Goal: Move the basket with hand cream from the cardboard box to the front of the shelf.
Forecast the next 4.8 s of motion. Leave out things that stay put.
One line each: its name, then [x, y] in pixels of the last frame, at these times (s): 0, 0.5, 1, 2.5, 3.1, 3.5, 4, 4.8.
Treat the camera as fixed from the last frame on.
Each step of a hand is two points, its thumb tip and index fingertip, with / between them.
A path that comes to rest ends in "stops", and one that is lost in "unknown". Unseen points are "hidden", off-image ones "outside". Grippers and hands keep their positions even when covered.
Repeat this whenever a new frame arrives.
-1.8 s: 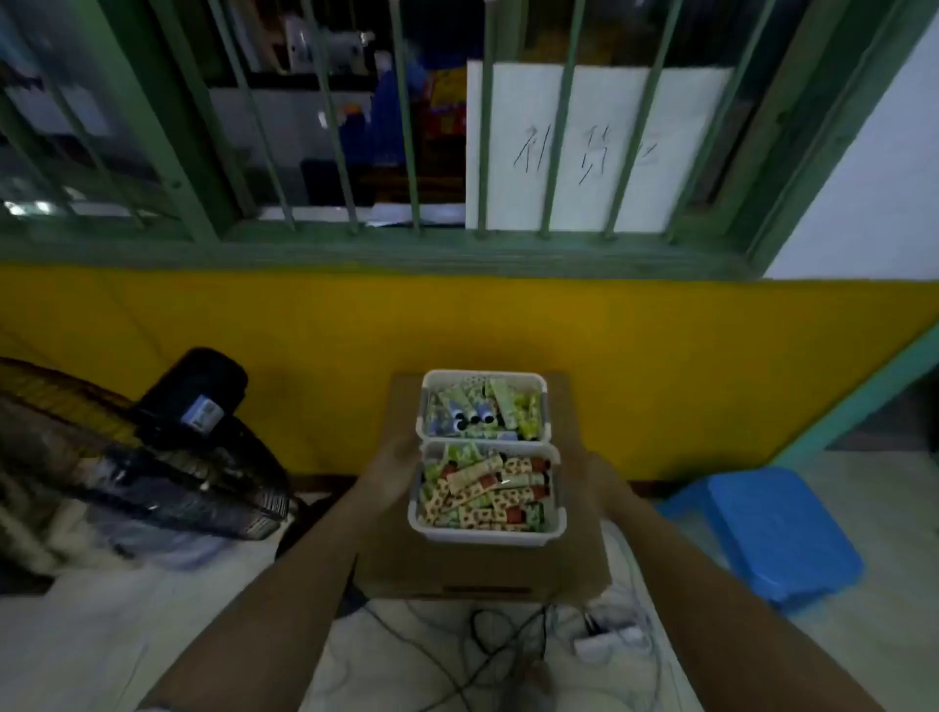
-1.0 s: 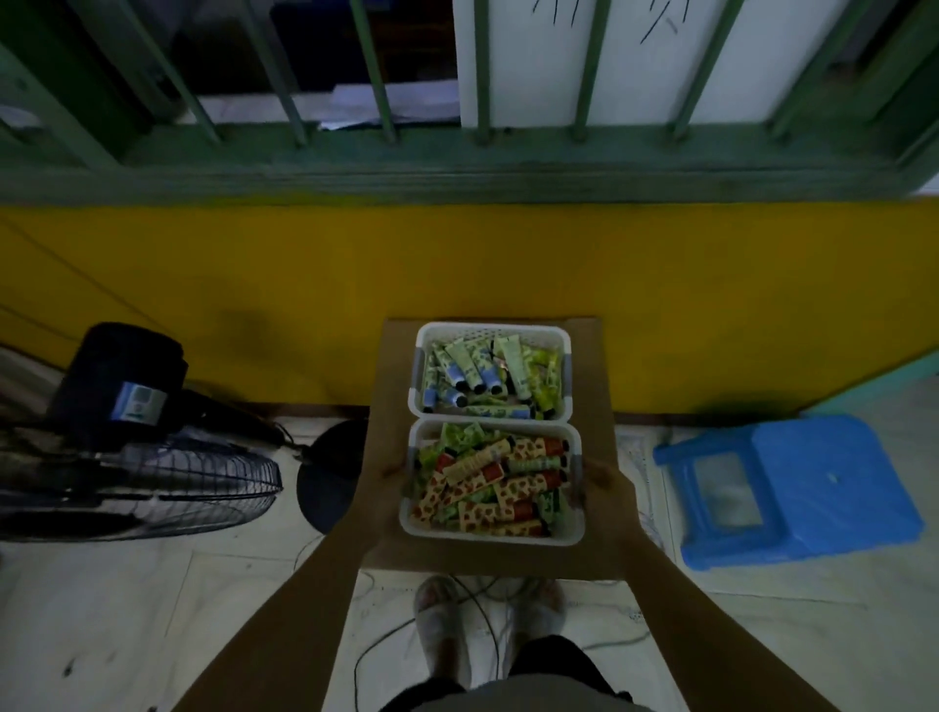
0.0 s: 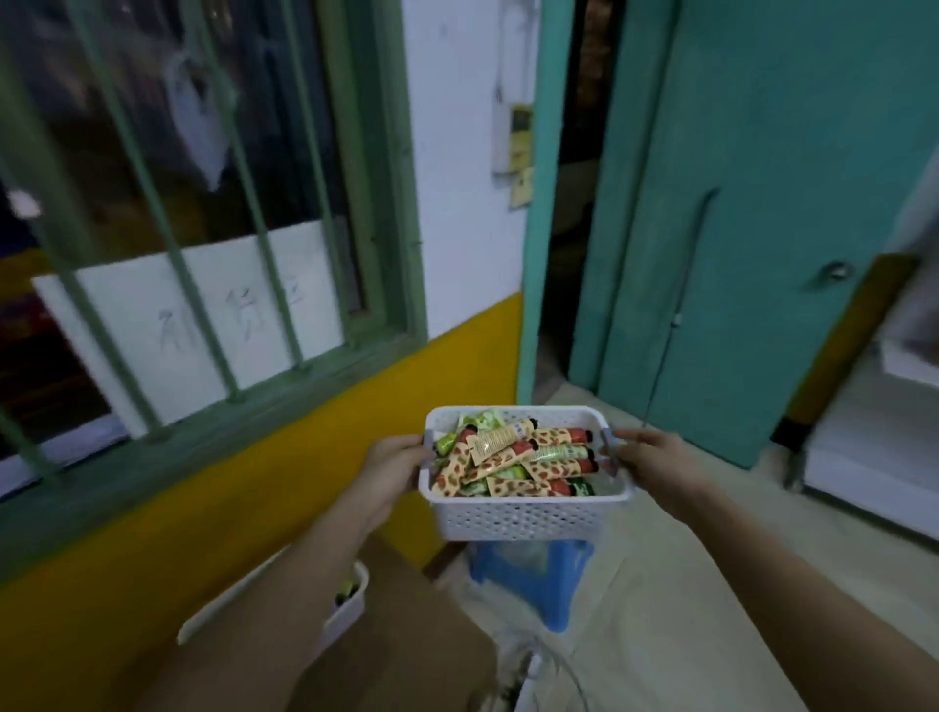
white basket of red-patterned and green hand cream tubes: [524, 471] [803, 349] outside outside outside outside hidden hidden
left hand: [431, 454]/[438, 444] [686, 305]/[679, 307] outside outside outside outside unknown
right hand: [616, 458]/[604, 442] [908, 343]/[892, 333] outside outside outside unknown

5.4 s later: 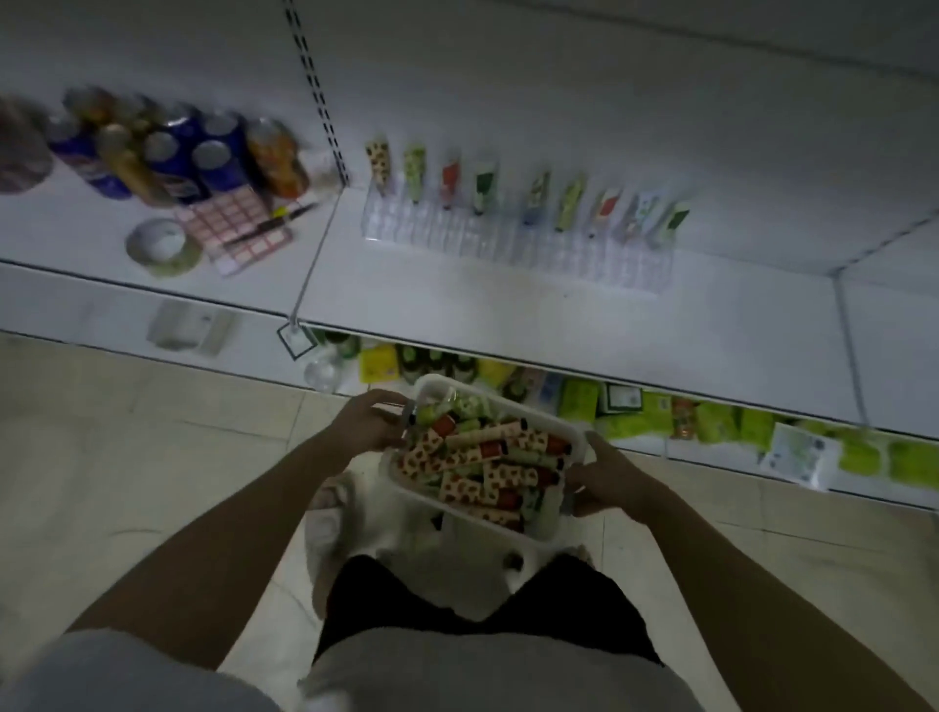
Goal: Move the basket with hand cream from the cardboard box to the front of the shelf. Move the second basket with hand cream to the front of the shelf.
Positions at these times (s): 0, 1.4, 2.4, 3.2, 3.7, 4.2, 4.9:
white basket of red-patterned and green hand cream tubes: [481, 462] [419, 475] [417, 455] [373, 497] hidden hidden hidden
left hand: [397, 440]/[404, 413] [395, 439]/[396, 427] [402, 472]/[403, 458] [364, 429]/[359, 405] [173, 365]/[155, 338] outside unknown
right hand: [562, 482]/[561, 456] [451, 492]/[462, 480] [410, 499]/[412, 495] [383, 438]/[382, 443] [203, 377]/[217, 363] outside unknown

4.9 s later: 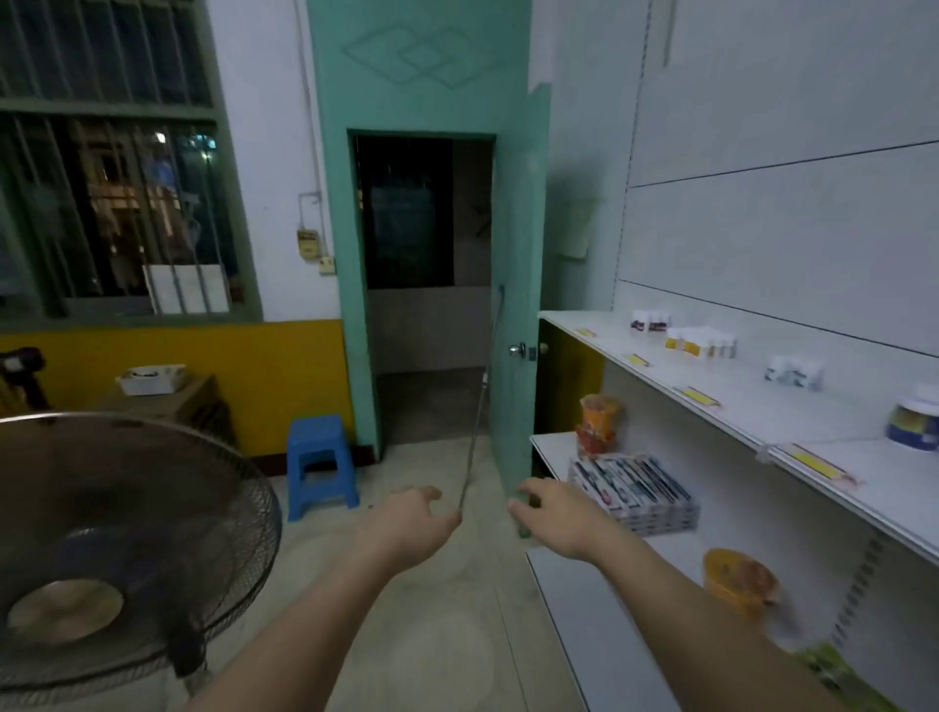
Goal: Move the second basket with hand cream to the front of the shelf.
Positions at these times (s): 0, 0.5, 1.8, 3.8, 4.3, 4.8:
white basket of green and blue hand cream tubes: [153, 380] [153, 380] [153, 380] [152, 373] [153, 378] [201, 350]
left hand: [461, 508]/[438, 490] [432, 378]/[415, 385] [227, 315]/[213, 323] [129, 360]/[132, 372] [123, 375]/[125, 376] [185, 342]/[187, 345]
right hand: [509, 501]/[514, 493] [463, 376]/[465, 380] [250, 310]/[252, 316] [174, 372]/[177, 376] [172, 375]/[169, 373] [216, 354]/[210, 350]

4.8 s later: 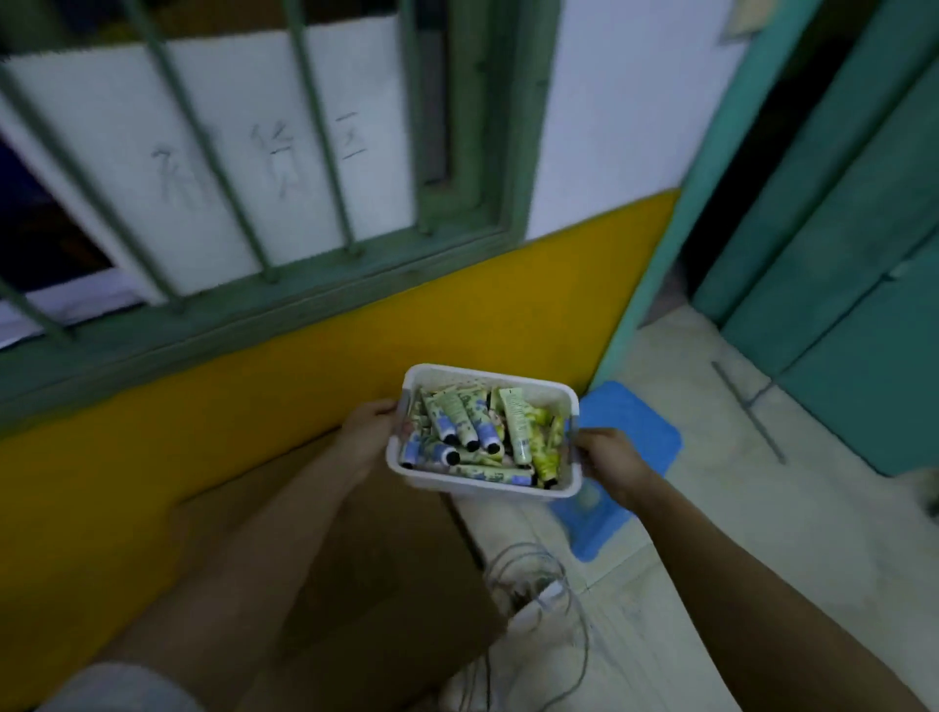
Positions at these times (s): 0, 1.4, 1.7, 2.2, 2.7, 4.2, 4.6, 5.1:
white basket of green and blue hand cream tubes: [486, 433] outside hidden hidden hidden hidden hidden hidden
left hand: [407, 420]/[413, 424] outside outside unknown

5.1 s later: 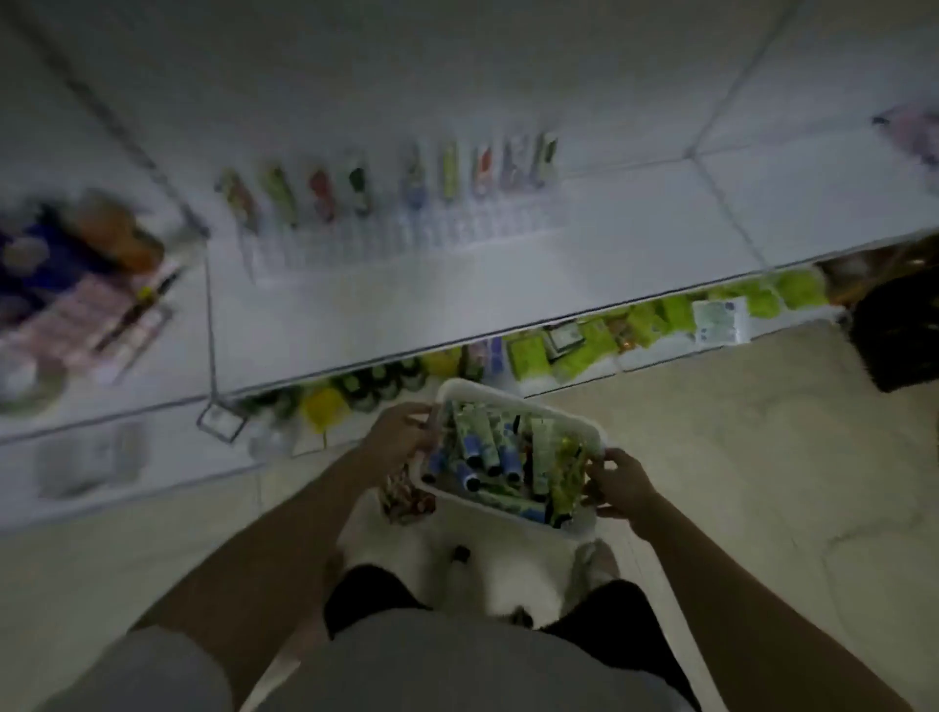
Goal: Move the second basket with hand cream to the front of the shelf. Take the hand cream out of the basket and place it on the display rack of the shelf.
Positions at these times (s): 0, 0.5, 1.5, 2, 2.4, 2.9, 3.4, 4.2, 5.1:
white basket of green and blue hand cream tubes: [508, 460] [487, 478] [439, 542] [477, 509] [471, 483] [452, 472] [452, 482] stops
cream hand cream tube with red pattern: hidden hidden hidden hidden hidden hidden hidden [391, 482] [304, 444]
cream hand cream tube with red pattern: hidden hidden hidden hidden hidden hidden hidden [416, 487] [374, 456]
left hand: [433, 444]/[438, 423] [437, 477]/[440, 476] [390, 508]/[394, 509] [442, 524]/[447, 531] [468, 519]/[470, 517] [473, 501]/[466, 499] [408, 519]/[411, 517] [413, 492]/[401, 490] [324, 453]/[311, 432]
right hand: [589, 466]/[590, 466] [530, 458]/[530, 462] [505, 489]/[503, 504] [512, 452]/[515, 459] [472, 441]/[475, 434] [446, 433]/[442, 425] [449, 483]/[445, 482] [421, 491]/[428, 490] [357, 478]/[356, 459]

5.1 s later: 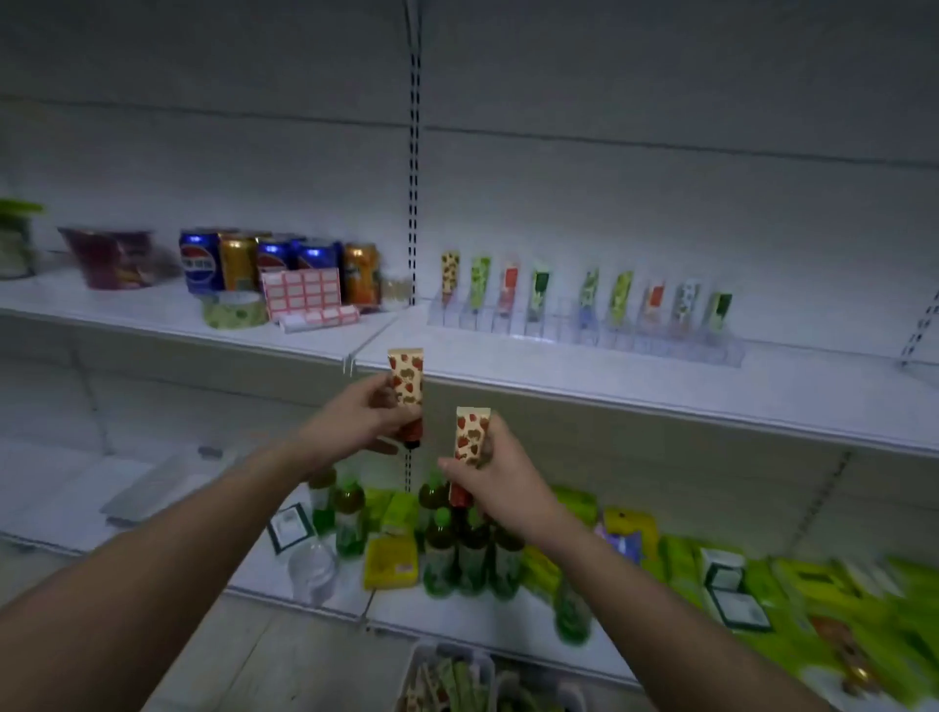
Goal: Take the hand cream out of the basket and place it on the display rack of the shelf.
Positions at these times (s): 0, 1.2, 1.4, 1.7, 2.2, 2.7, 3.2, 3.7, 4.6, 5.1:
cream hand cream tube with red pattern: [406, 393] [432, 262] [441, 267] [452, 274] [448, 277] [445, 284] [445, 284] hidden hidden hidden
cream hand cream tube with red pattern: [468, 452] [461, 267] [465, 259] [465, 275] [463, 283] [463, 283] [463, 283] hidden hidden hidden
left hand: [421, 410]/[417, 394] [436, 264]/[422, 248] [443, 275]/[435, 256] [452, 288]/[447, 269] [448, 288]/[435, 276] [447, 324]/[429, 311] [430, 495]/[424, 484] [420, 656]/[415, 657] outside outside
right hand: [438, 460]/[452, 427] [469, 241]/[465, 243] [471, 231]/[465, 234] [465, 249]/[459, 249] [471, 246]/[473, 244] [467, 305]/[477, 321] [438, 510]/[449, 522] [472, 657]/[482, 657] outside outside

